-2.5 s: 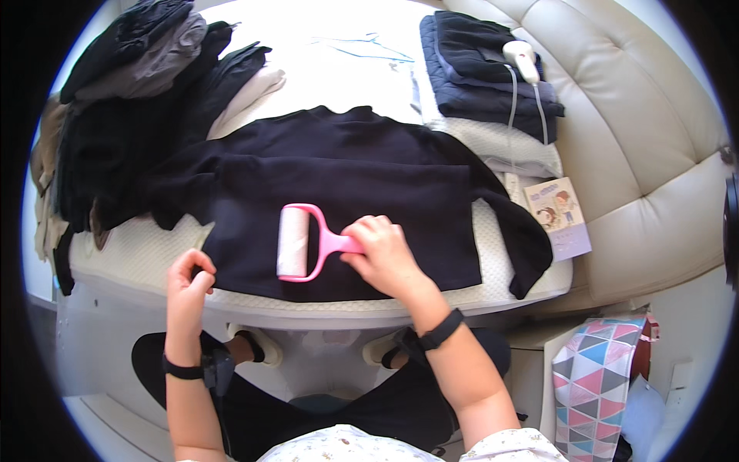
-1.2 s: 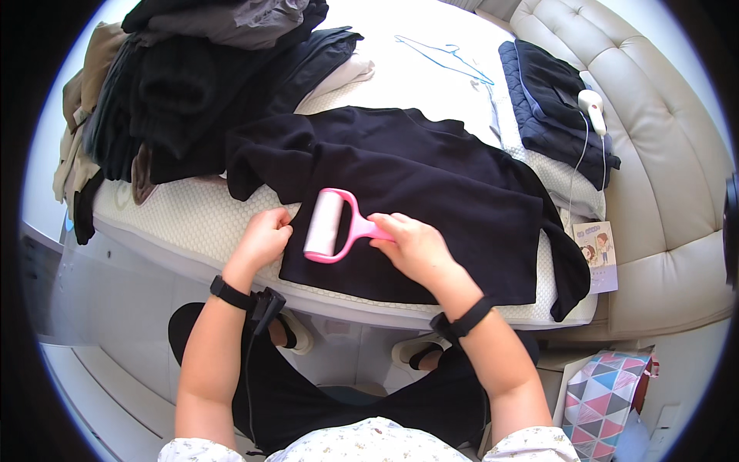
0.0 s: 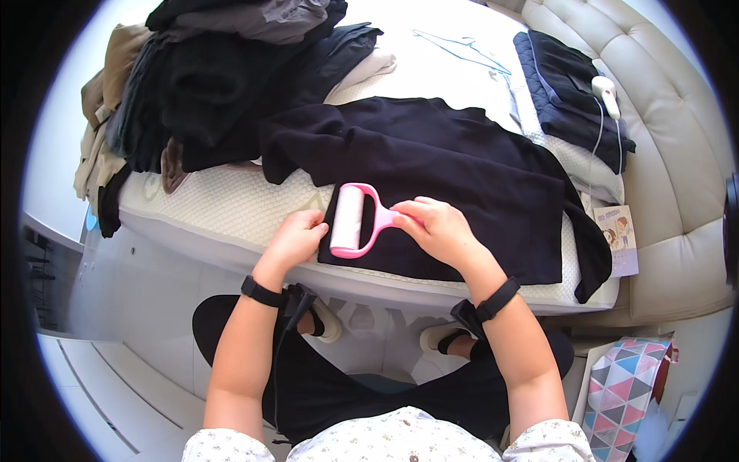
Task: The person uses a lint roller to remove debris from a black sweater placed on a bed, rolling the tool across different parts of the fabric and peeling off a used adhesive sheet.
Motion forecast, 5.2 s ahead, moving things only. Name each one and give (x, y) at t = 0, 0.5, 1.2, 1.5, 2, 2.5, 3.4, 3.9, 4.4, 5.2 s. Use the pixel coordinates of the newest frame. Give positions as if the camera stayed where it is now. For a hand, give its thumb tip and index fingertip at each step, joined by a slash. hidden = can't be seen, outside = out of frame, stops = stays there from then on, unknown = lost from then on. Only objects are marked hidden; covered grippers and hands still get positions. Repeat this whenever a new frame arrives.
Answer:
pink lint roller: (366, 221) (487, 234) (382, 230) (442, 215) (369, 230) (385, 224) (501, 238) (499, 237) (439, 250) (458, 233)
black sweater: (433, 185) (435, 188) (433, 184) (431, 181) (431, 183) (435, 184) (483, 184) stops
left hand: (326, 226)/(321, 233) (327, 230)/(324, 239) (334, 252)/(337, 252) (327, 257)/(324, 259) (332, 249)/(338, 252) (331, 250)/(324, 255) (321, 244)/(311, 249) (350, 214)/(350, 194) (436, 225)/(427, 205) (411, 226)/(418, 208)
right hand: (397, 221)/(397, 213) (509, 237)/(506, 232) (419, 239)/(416, 227) (465, 227)/(460, 219) (407, 243)/(403, 226) (420, 235)/(418, 223) (525, 244)/(533, 251) (515, 255)/(524, 260) (456, 280)/(476, 269) (477, 266)/(491, 261)

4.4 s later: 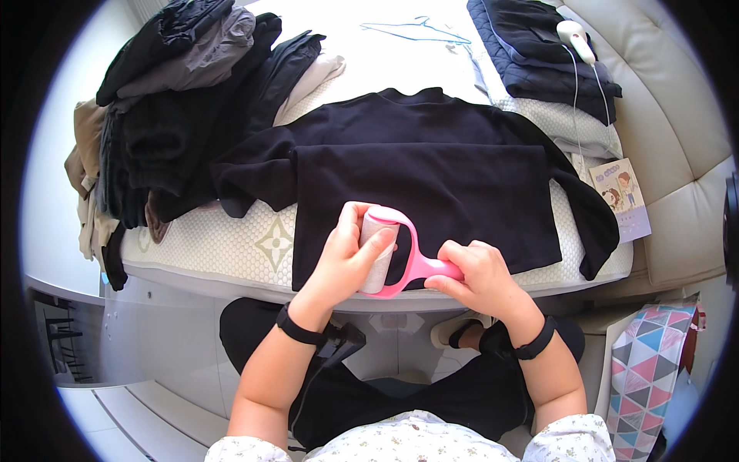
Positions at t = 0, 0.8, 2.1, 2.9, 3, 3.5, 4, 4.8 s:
pink lint roller: (401, 255) (417, 234) (406, 217) (408, 213) (409, 213) (427, 207) (500, 217) (505, 209)
left hand: (390, 230)/(381, 209) (359, 238)/(372, 214) (373, 245)/(347, 201) (368, 237)/(345, 210) (366, 236)/(347, 212) (380, 227)/(368, 208) (461, 228)/(451, 218) (455, 220)/(454, 202)
right hand: (426, 284)/(449, 267) (444, 265)/(464, 256) (434, 264)/(444, 252) (433, 263)/(444, 257) (432, 262)/(444, 257) (443, 255)/(456, 252) (504, 266)/(511, 264) (510, 251)/(518, 253)

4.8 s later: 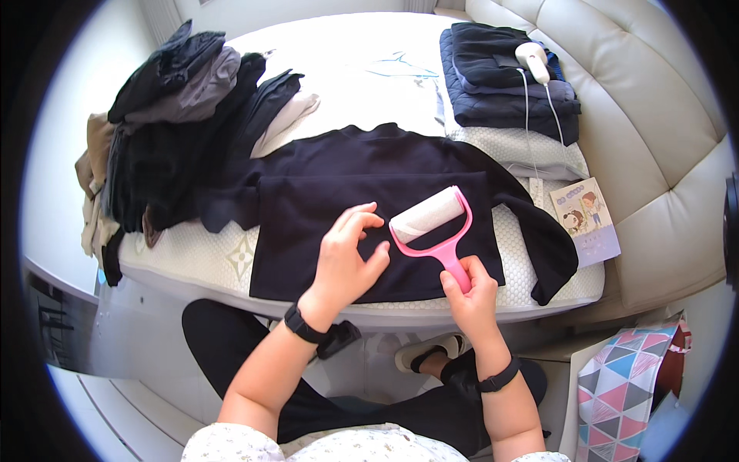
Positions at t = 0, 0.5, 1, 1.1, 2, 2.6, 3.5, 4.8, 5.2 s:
pink lint roller: (438, 232) (424, 234) (424, 236) (421, 234) (424, 235) (418, 235) (374, 221) (392, 228) (392, 228)
white adhesive lint sheet: hidden hidden hidden hidden (411, 220) (403, 225) (303, 261) (367, 243) (353, 264)
left hand: (381, 241)/(379, 225) (370, 237)/(369, 234) (370, 237)/(368, 237) (368, 238)/(366, 239) (380, 256)/(374, 245) (379, 259)/(374, 260) (257, 288)/(247, 293) (335, 246)/(338, 244) (350, 245)/(352, 231)
right hand: (441, 273)/(453, 275) (434, 280)/(448, 277) (433, 280)/(449, 276) (431, 280)/(448, 277) (432, 277)/(447, 272) (428, 269)/(441, 266) (385, 252)/(397, 242) (386, 240)/(379, 218) (369, 287)/(363, 271)

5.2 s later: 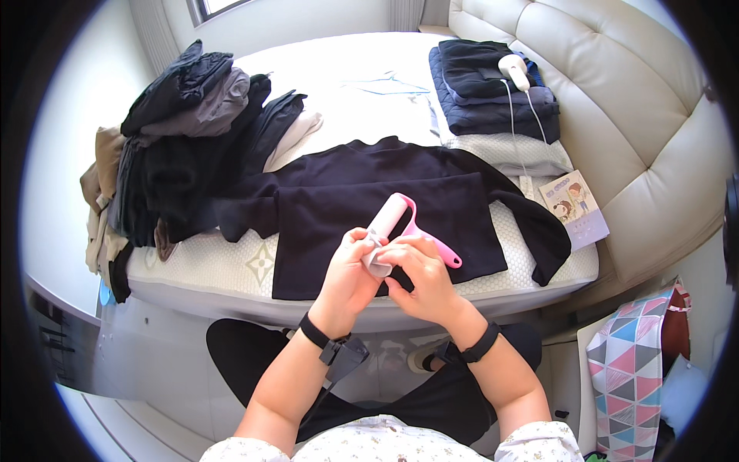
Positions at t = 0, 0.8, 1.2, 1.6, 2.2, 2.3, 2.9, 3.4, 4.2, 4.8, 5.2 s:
pink lint roller: (403, 224) (403, 224) (403, 224) (403, 224) (403, 224) (403, 224) (403, 224) (398, 221) (379, 198) (391, 225) (346, 222)
black sweater: (375, 206) (375, 206) (375, 206) (375, 206) (375, 206) (375, 206) (375, 206) (375, 206) (346, 220) (348, 218) (348, 214)
white adhesive lint sheet: (376, 256) (411, 265) (419, 263) (429, 260) (442, 255) (576, 216) hidden hidden hidden hidden hidden
left hand: (372, 241)/(372, 229) (407, 240)/(416, 266) (374, 234)/(409, 248) (382, 243)/(412, 258) (369, 235)/(399, 254) (320, 220)/(347, 233) (256, 216)/(269, 218) (285, 251)/(278, 243) (284, 263)/(282, 256) (278, 267)/(281, 266) (288, 239)/(298, 220)
right hand: (392, 276)/(387, 260) (404, 268)/(420, 254) (395, 286)/(395, 257) (397, 286)/(395, 272) (446, 261)/(449, 253) (553, 208)/(566, 192) (540, 206)/(543, 202) (438, 249)/(442, 239) (436, 202)/(433, 217) (428, 220)/(436, 225) (386, 222)/(391, 232)

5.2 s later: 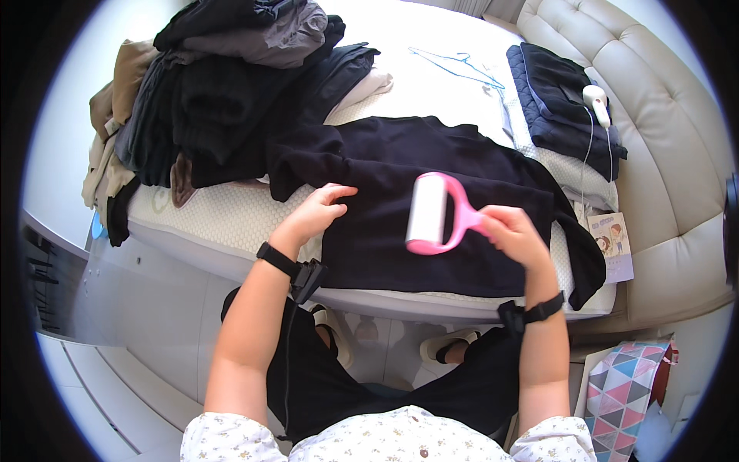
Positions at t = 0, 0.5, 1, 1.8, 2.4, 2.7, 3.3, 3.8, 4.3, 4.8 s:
pink lint roller: (448, 215) (394, 224) (475, 238) (385, 228) (490, 225) (397, 198) (471, 200) (375, 230) (449, 227) (397, 226)
left hand: (346, 207)/(359, 188) (345, 237)/(347, 192) (340, 233)/(351, 194) (346, 255)/(353, 200) (341, 254)/(349, 204) (347, 243)/(348, 217) (343, 249)/(354, 200) (338, 252)/(347, 200) stops
right hand: (472, 219)/(469, 229) (422, 225)/(426, 231) (511, 236)/(507, 248) (410, 224)/(416, 232) (517, 230)/(512, 241) (425, 216)/(427, 214) (499, 217)/(493, 222) (400, 228)/(412, 236) (477, 231)/(477, 235) (423, 227)/(432, 231)

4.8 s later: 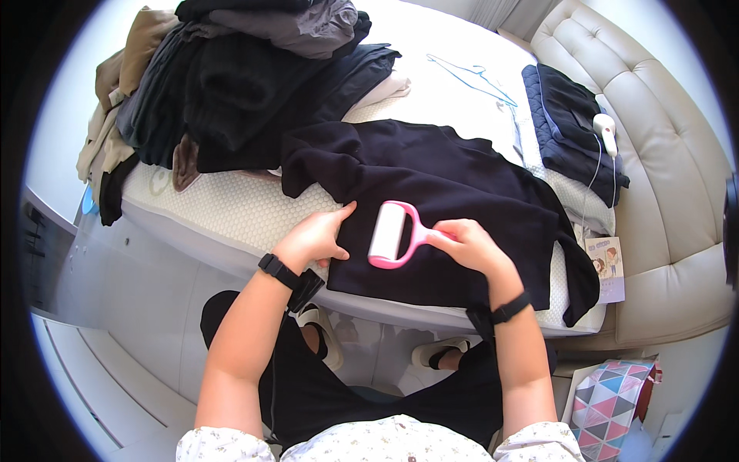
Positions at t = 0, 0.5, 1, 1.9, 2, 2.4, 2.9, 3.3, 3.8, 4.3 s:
pink lint roller: (404, 234) (504, 250) (385, 256) (581, 285) (560, 265) (394, 255) (533, 290) (562, 286) (577, 314) (496, 246)
left hand: (341, 257)/(352, 204) (337, 252)/(348, 207) (329, 251)/(341, 215) (357, 255)/(364, 216) (362, 269)/(378, 216) (339, 281)/(351, 212) (332, 282)/(349, 216) (344, 281)/(379, 226) (337, 280)/(374, 223) (413, 265)/(426, 239)
right hand: (429, 237)/(436, 241) (525, 261)/(522, 268) (408, 263)/(421, 265) (595, 294)/(588, 311) (578, 275)/(566, 288) (417, 255)/(433, 261) (548, 298)/(553, 302) (576, 295)/(572, 304) (587, 325)/(583, 332) (518, 257)/(517, 265)

